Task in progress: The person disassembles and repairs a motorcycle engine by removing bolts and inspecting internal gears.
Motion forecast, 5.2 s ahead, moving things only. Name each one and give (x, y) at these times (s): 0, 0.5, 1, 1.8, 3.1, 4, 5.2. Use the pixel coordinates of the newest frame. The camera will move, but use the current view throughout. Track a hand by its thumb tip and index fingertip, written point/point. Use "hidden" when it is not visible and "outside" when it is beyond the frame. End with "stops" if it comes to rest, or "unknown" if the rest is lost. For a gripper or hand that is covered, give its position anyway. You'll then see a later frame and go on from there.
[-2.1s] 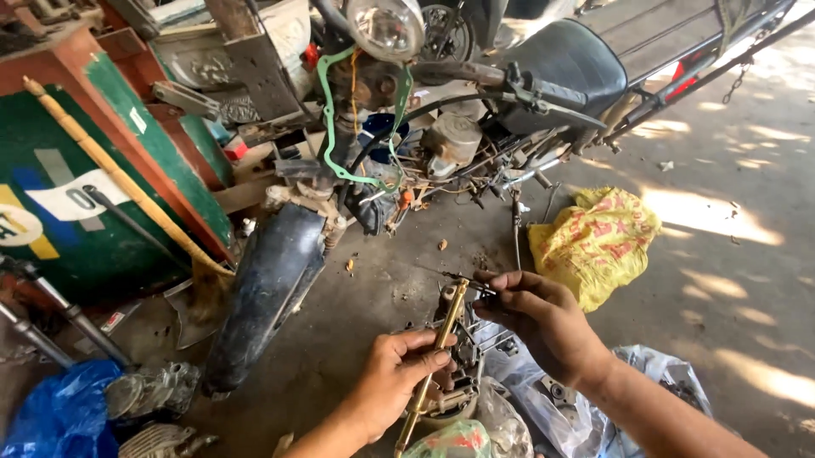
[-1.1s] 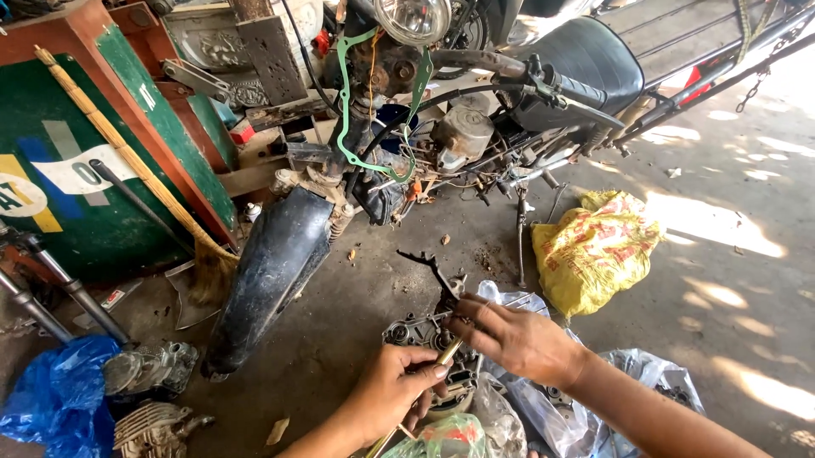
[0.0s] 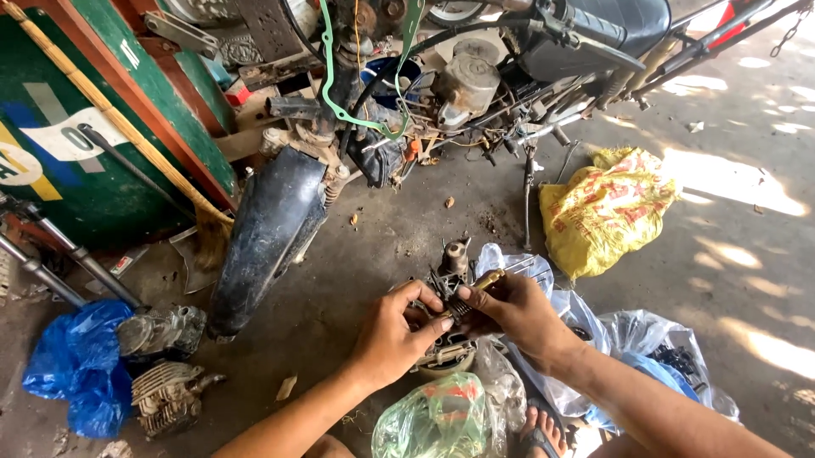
gold gear shift shaft with black arm: (453, 309) (454, 296) (454, 289) (462, 284) (448, 324) (452, 317) (466, 308)
left hand: (449, 325)/(436, 315) (450, 315)/(438, 298) (413, 298)/(423, 304) (441, 308)/(453, 310) (448, 334)/(456, 304) (454, 337)/(459, 311) (451, 334)/(445, 314)
right hand: (465, 291)/(469, 307) (472, 287)/(475, 269) (489, 277)/(492, 259) (466, 294)/(462, 271) (455, 347)/(438, 329) (451, 345)/(450, 335) (449, 338)/(447, 300)

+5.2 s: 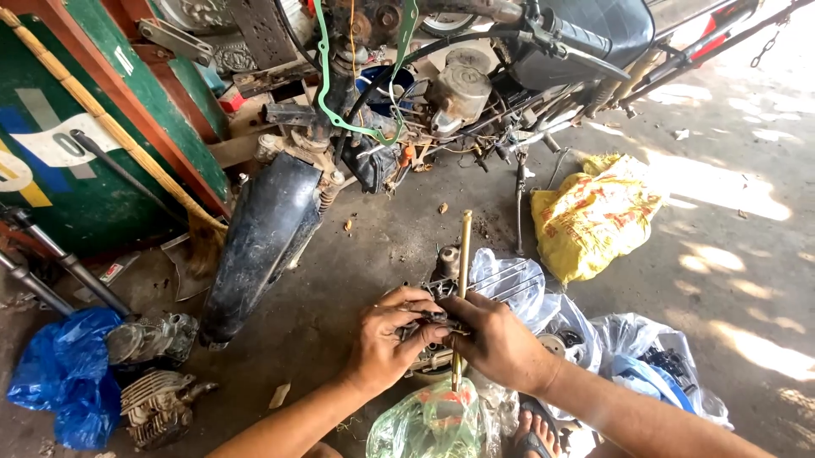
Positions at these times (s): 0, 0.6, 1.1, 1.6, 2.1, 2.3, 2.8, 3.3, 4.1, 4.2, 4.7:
gold gear shift shaft with black arm: (460, 309) (450, 317) (445, 346) (450, 316) (445, 309) (438, 317) (421, 307) (439, 289) (428, 319) (425, 330) (426, 323)
left hand: (445, 334)/(439, 315) (440, 345)/(430, 325) (449, 374)/(413, 349) (447, 363)/(419, 347) (440, 318)/(443, 298) (429, 307)/(436, 305) (403, 281)/(408, 298) (410, 314)/(405, 330) (383, 348)/(369, 350) (383, 349)/(366, 353) (380, 350)/(361, 354)
right hand: (443, 339)/(441, 301) (440, 348)/(437, 330) (442, 371)/(447, 368) (444, 358)/(431, 334) (463, 342)/(448, 265) (456, 351)/(438, 290) (451, 336)/(435, 288) (427, 301)/(428, 279) (427, 325)/(431, 322) (421, 336)/(423, 327) (422, 328)/(434, 338)

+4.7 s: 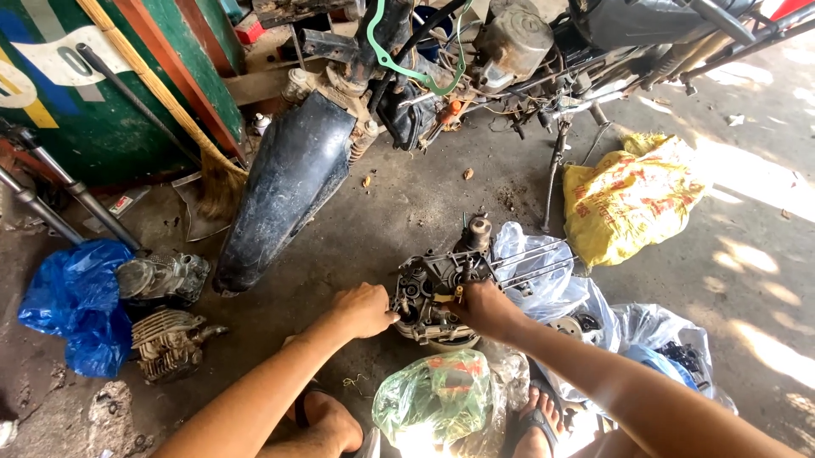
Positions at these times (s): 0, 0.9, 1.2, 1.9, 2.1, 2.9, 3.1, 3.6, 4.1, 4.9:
left hand: (398, 319)/(377, 320) (391, 306)/(374, 299) (392, 287)/(384, 289) (398, 288)/(396, 280) (407, 293)/(401, 271) (394, 286)/(410, 276) (397, 285)/(414, 277) (397, 285)/(415, 278) (402, 288)/(408, 271) (402, 289)/(409, 271)
right hand: (445, 302)/(454, 312) (444, 304)/(460, 312) (442, 307)/(453, 309) (441, 314)/(450, 301) (443, 315)/(453, 300) (444, 311)/(452, 307) (445, 312)/(455, 309) (443, 313)/(453, 308) (439, 272)/(443, 277) (446, 284)/(447, 280)

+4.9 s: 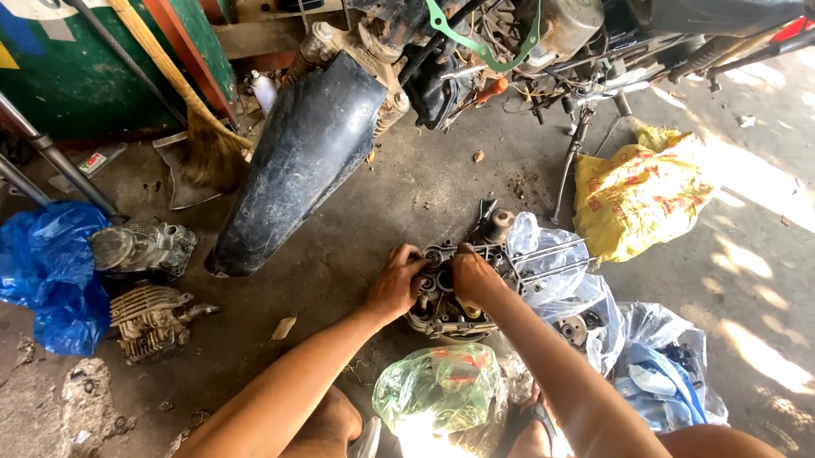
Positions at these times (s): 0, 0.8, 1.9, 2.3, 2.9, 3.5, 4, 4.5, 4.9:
T-handle socket wrench: (486, 212) (486, 212) (486, 212) (486, 212) (486, 212) (486, 212) (502, 207) (517, 210) (525, 195)
left hand: (422, 281)/(431, 263) (414, 268)/(418, 252) (400, 294)/(395, 316) (351, 358)/(351, 329) (330, 330)/(330, 325) (427, 253)/(428, 247) (430, 265)/(430, 260) (445, 255)/(443, 249) (440, 263)/(438, 259)
right hand: (462, 275)/(462, 271) (558, 258)/(543, 247) (520, 281)/(508, 263) (509, 311)/(495, 294) (512, 299)/(507, 291) (470, 252)/(472, 250) (466, 255)/(458, 242) (470, 258)/(475, 269) (463, 266)/(464, 272)

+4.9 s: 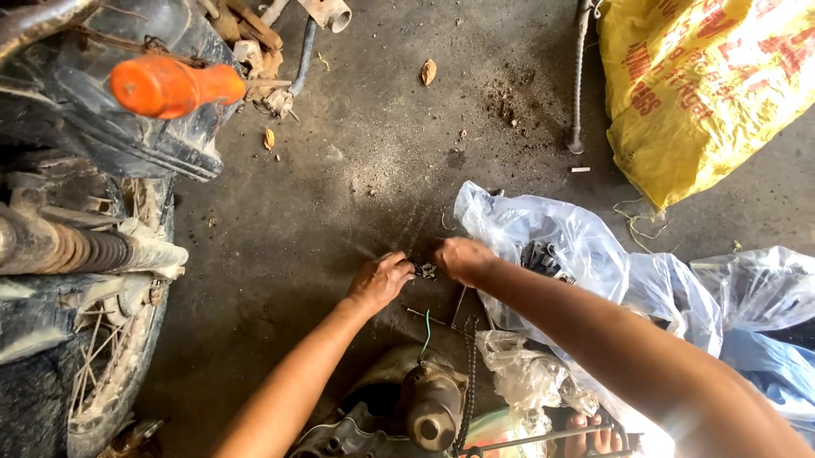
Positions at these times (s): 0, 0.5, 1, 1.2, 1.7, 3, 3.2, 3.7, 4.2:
right hand: (450, 257)/(455, 262) (439, 260)/(445, 265) (444, 253)/(443, 241) (440, 254)/(434, 250) (453, 271)/(456, 282) (456, 273)/(461, 292) (446, 284)/(454, 299) (437, 271)/(437, 272) (454, 275)/(458, 279)

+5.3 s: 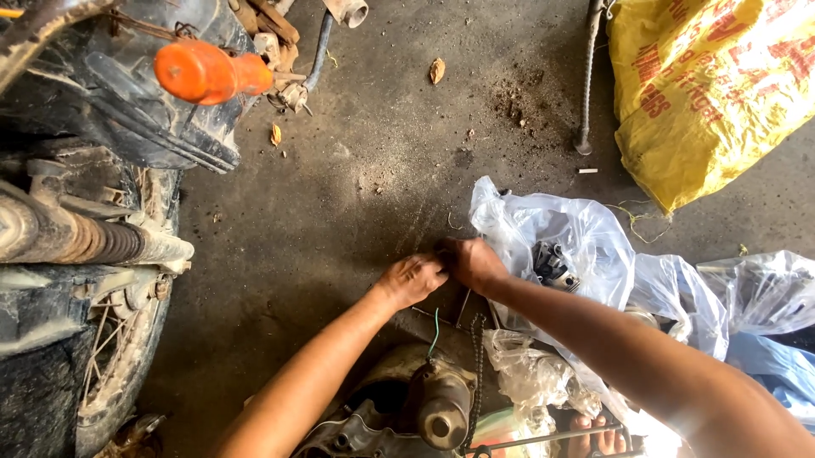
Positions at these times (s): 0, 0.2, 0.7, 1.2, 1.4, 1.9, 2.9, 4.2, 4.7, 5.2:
handful of small bolts: (446, 261) (446, 260) (442, 263) (428, 272) (427, 272) (426, 276) (444, 305) (466, 293) outside hidden
left hand: (436, 277)/(440, 276) (438, 282)/(439, 279) (428, 283)/(433, 274) (401, 258)/(407, 259) (423, 260)/(425, 252) (396, 251)/(396, 251) (283, 310)/(286, 314) (273, 325)/(282, 340) outside unknown
right hand: (442, 255)/(437, 246) (442, 256)/(439, 247) (437, 256)/(438, 248) (448, 262)/(446, 268) (435, 273)/(437, 272) (429, 266)/(442, 288) (430, 272)/(440, 297) (455, 269)/(449, 281) outside outside

